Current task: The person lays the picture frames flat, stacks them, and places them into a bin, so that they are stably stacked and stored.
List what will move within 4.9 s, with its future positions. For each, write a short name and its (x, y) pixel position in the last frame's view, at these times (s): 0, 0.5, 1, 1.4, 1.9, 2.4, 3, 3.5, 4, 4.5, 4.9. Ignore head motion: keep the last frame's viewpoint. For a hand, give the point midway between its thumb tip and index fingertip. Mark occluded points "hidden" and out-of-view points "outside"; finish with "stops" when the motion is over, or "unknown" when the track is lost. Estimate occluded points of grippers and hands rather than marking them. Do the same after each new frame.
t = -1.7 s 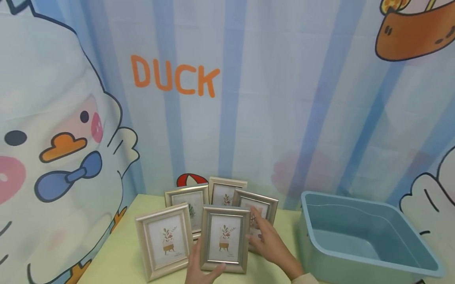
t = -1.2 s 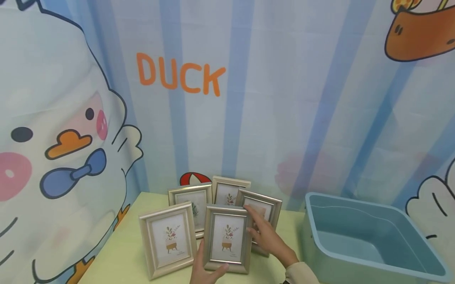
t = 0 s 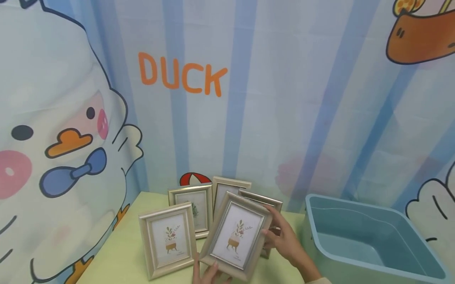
silver picture frame with potted plant print: (237, 235) (235, 234) (234, 240) (237, 247) (244, 255) (245, 259) (246, 266) (249, 271) (248, 265) (253, 260) (251, 259)
right hand: (259, 211) (262, 215) (264, 224) (264, 230) (261, 236) (265, 245) (261, 254) (271, 253) stops

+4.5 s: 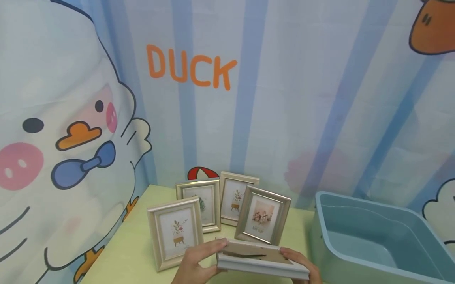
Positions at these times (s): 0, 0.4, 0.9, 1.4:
silver picture frame with potted plant print: (261, 258) (259, 257) (255, 251) (248, 249)
left hand: (227, 246) (224, 248) (221, 235) (215, 226)
right hand: (282, 251) (281, 249) (279, 243) (282, 237)

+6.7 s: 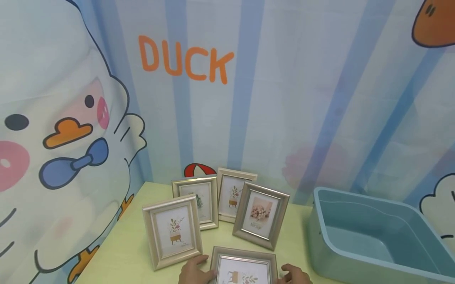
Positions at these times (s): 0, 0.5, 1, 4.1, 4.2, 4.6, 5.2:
cream picture frame with potted plant print: (174, 231) (174, 231) (174, 231) (198, 223) (199, 223) (206, 228) (217, 239)

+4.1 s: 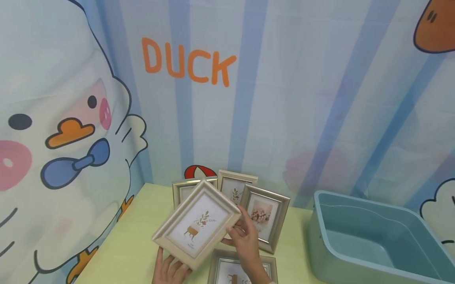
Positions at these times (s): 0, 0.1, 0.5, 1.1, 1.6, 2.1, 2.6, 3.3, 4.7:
cream picture frame with potted plant print: (198, 225) (199, 225) (206, 230) (217, 241) (225, 248) (230, 251) (233, 254) (239, 259) (245, 261)
right hand: (231, 210) (232, 212) (238, 221) (245, 235) (250, 233) (251, 234) (254, 241) (259, 255) (272, 250)

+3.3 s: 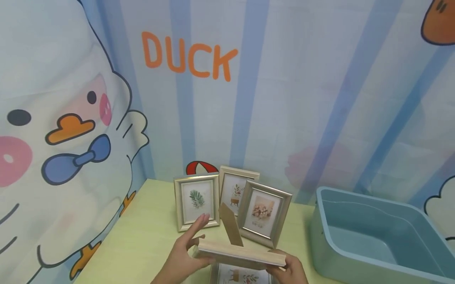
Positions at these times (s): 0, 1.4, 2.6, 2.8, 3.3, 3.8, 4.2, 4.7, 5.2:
cream picture frame with potted plant print: (240, 255) (247, 257) (248, 251) (247, 251) (247, 253) (245, 258) (240, 267) (237, 267) (234, 266)
left hand: (212, 228) (222, 241) (212, 247) (211, 246) (212, 237) (216, 234) (212, 232) (208, 233) (206, 233)
right hand: (261, 251) (274, 246) (277, 248) (275, 247) (267, 247) (269, 253) (269, 251) (272, 243) (269, 248)

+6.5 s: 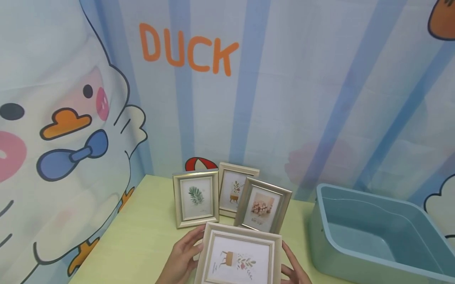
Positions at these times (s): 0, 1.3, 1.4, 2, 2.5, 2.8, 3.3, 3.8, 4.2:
cream picture frame with potted plant print: (240, 260) (244, 265) (244, 265) (243, 268) stops
left hand: (208, 227) (214, 242) (214, 243) stops

